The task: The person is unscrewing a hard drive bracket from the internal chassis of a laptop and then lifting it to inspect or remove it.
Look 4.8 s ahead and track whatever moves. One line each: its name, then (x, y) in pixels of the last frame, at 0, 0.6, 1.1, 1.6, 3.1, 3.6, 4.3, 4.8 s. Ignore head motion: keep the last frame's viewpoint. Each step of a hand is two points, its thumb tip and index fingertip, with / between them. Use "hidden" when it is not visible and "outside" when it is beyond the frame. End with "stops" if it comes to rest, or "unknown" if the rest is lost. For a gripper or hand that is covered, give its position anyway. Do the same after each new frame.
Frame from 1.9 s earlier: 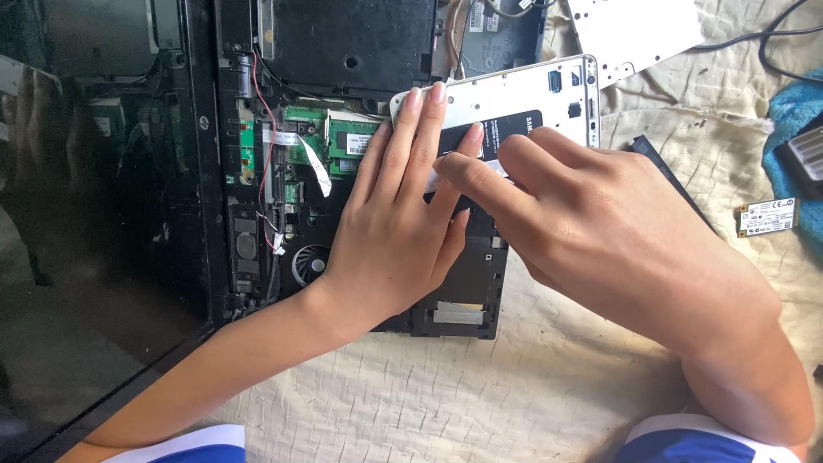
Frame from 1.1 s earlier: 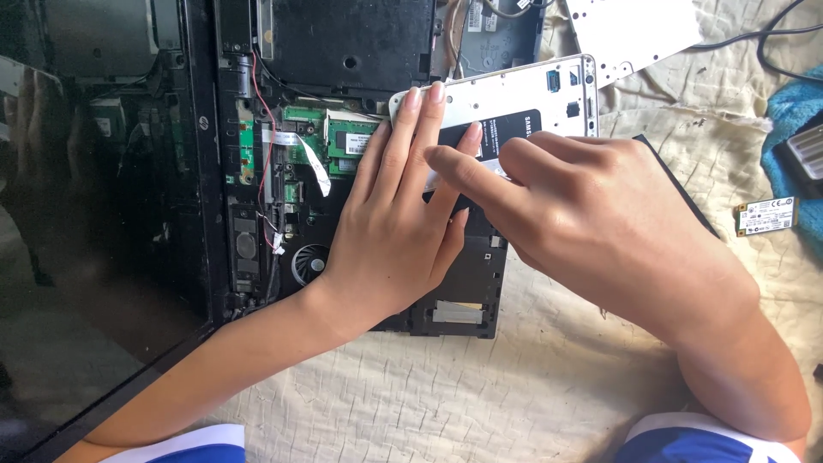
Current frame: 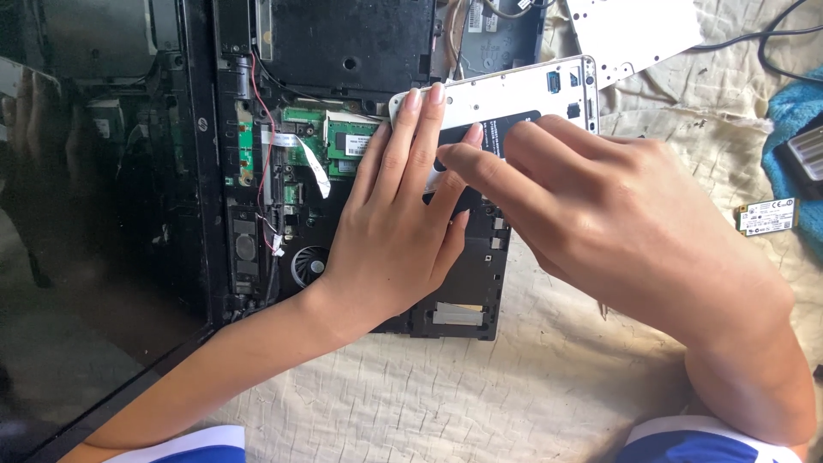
small silver screwdriver: hidden hidden hidden hidden hidden (575, 175) (527, 165) (522, 161)
right hand: (507, 176)/(468, 156) (493, 190)/(480, 148) (506, 181)/(483, 156) (477, 190)/(515, 172) (489, 170)/(498, 171) (530, 178)/(586, 187) (527, 209)/(563, 176) (565, 171)/(563, 179)

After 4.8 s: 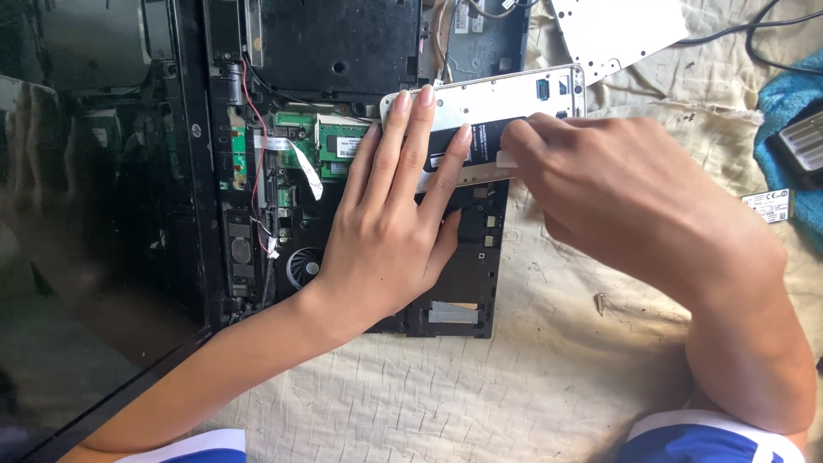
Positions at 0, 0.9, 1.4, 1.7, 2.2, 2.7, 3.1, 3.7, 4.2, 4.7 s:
silver Samsung phone with back cover off: (485, 130) (485, 130) (484, 128) (482, 127) (484, 137) (483, 144) stops
small silver screwdriver: (511, 159) (749, 53) (652, 122) (495, 187) (478, 191) (470, 201) (465, 203) (776, 59) (698, 70) (561, 88)
left hand: (460, 198)/(468, 129) (457, 200)/(472, 132) (456, 197)/(469, 131) (463, 200)/(466, 129) (461, 199)/(468, 131) (453, 198)/(456, 126) (446, 197)/(454, 126) (452, 201)/(458, 125) (447, 196)/(480, 138) (447, 194)/(487, 144)
right hand: (553, 168)/(550, 176) (714, 82)/(724, 93) (606, 131)/(603, 124) (519, 164)/(528, 187) (509, 159)/(465, 168) (510, 164)/(469, 183) (495, 178)/(491, 191) (729, 95)/(744, 98) (731, 129)/(710, 96) (525, 74)/(558, 96)

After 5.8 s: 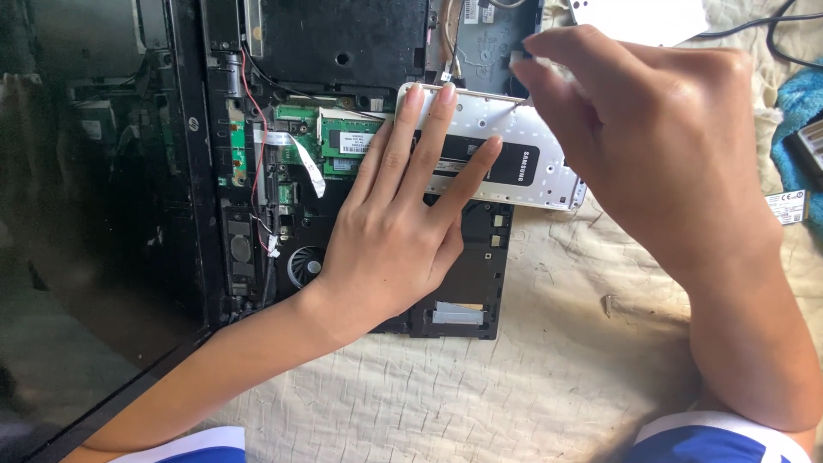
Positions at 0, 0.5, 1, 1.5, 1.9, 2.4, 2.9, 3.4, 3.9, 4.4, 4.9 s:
small silver screwdriver: (550, 87) (545, 93) (569, 94) (573, 93) (544, 87) (560, 96) (528, 100) (527, 100) (526, 101) (527, 97) (556, 96)
right hand: (525, 63)/(548, 67) (538, 83)/(523, 59) (542, 74)/(544, 65) (543, 74)/(550, 59) (539, 72)/(540, 69) (553, 88)/(512, 12) (542, 68)/(522, 53) (495, 82)/(499, 21) (525, 76)/(524, 69) (517, 83)/(531, 68) (534, 87)/(524, 55)

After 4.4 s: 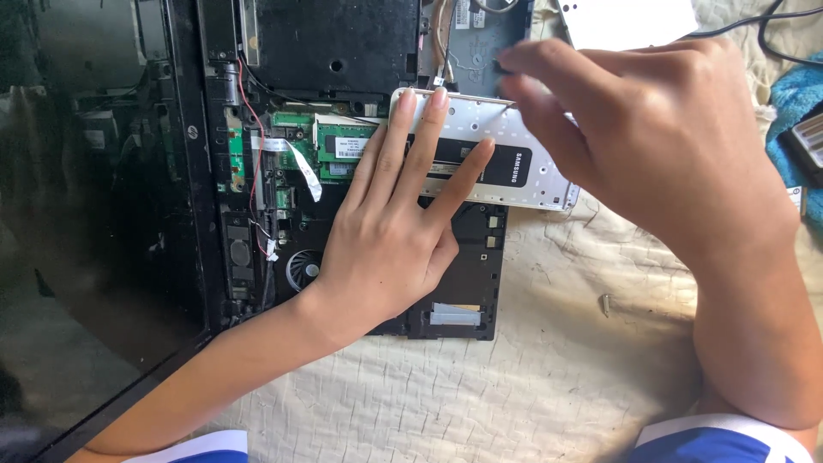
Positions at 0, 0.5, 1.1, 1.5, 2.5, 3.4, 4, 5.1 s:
small silver screwdriver: (517, 102) (544, 100) (545, 100) (540, 83) hidden hidden hidden hidden
right hand: (506, 87)/(519, 73) (523, 92)/(512, 61) (536, 87)/(525, 75) (508, 72)/(512, 67) (519, 98)/(543, 111) (522, 89)/(538, 98) (528, 90)/(537, 106) (705, 90)/(718, 96)

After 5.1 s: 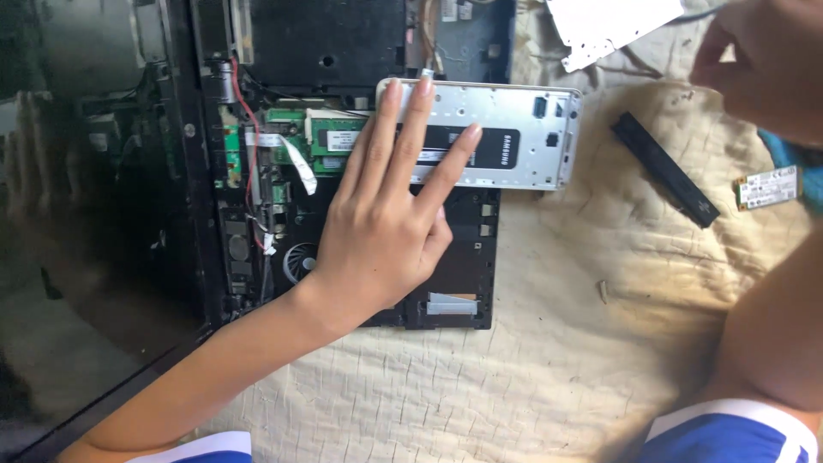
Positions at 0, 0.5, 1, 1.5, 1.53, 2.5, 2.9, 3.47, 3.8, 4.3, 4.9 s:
small silver screwdriver: hidden hidden hidden (534, 118) (534, 117) (526, 108) (514, 113) (526, 139) (495, 97) (478, 99) hidden
left hand: (421, 187)/(478, 126) (422, 187)/(479, 126) (422, 187)/(476, 125) (432, 194)/(476, 130) (433, 194)/(477, 130) (439, 192)/(472, 132) (436, 189)/(465, 135) (436, 191)/(475, 127) (431, 184)/(471, 134) (429, 189)/(474, 134) (430, 194)/(476, 132)
right hand: (697, 73)/(710, 79) (702, 47)/(722, 50) unknown

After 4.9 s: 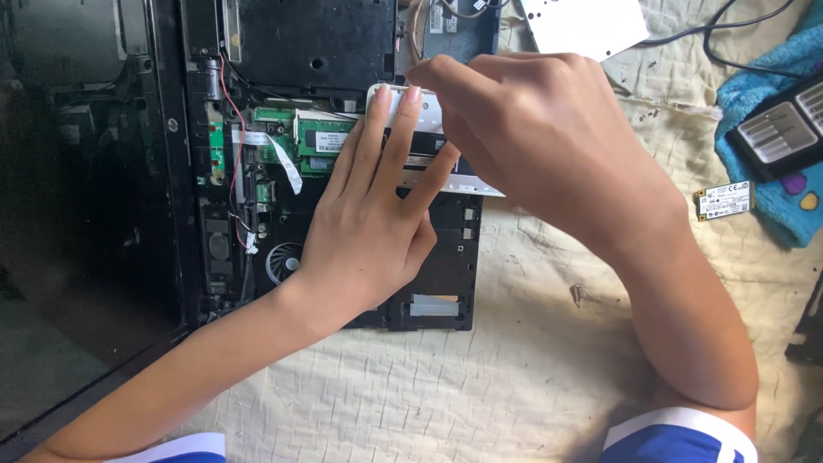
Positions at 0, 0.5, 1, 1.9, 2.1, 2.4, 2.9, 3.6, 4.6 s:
right hand: (453, 95)/(430, 84) (454, 100)/(395, 12) (426, 88)/(416, 55) (460, 94)/(425, 77) (465, 105)/(418, 67) (441, 93)/(431, 85) (457, 91)/(447, 87) (476, 77)/(445, 70) (468, 105)/(430, 71)

